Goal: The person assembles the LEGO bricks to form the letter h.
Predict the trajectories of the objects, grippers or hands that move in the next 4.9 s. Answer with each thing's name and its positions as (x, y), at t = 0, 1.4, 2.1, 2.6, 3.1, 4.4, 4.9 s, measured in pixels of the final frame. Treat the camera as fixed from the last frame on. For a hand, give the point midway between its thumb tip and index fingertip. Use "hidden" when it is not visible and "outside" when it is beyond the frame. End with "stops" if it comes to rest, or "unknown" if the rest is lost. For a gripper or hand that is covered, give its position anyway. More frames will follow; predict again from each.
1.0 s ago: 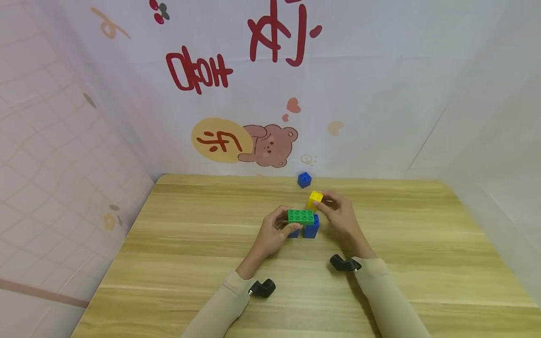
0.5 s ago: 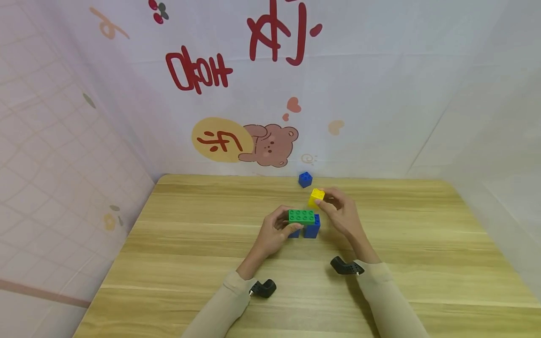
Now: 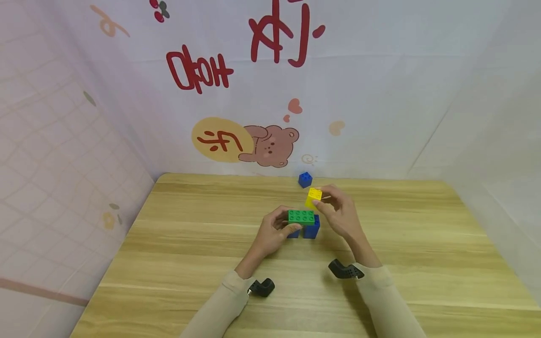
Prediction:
yellow square brick: (314, 197) (294, 211) (297, 210) (295, 212) stops
right hand: (314, 197) (294, 211) (295, 211) (296, 213) (297, 216) (311, 187) (307, 183)

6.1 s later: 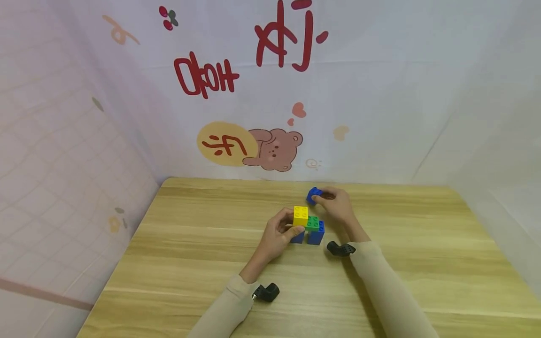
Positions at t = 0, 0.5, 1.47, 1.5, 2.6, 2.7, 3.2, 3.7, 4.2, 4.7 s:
small blue square brick: (314, 196) (317, 200) (314, 198) (315, 198) (305, 202) stops
right hand: (315, 195) (318, 198) (316, 196) (315, 196) (304, 202) (302, 202) (302, 205) (302, 207) (303, 205) (310, 213)

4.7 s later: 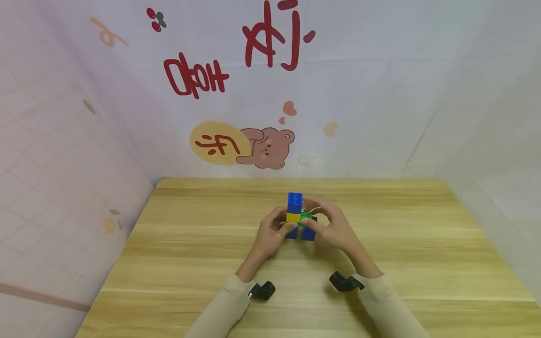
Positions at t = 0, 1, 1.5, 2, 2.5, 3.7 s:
yellow square brick: (292, 217) (294, 217) (294, 209) (292, 204) (291, 205) (289, 208)
small blue square brick: (294, 203) (294, 202) (295, 193) (292, 188) (291, 191) (288, 197)
right hand: (302, 210) (307, 223) (309, 218) (308, 218) (306, 221) (306, 223)

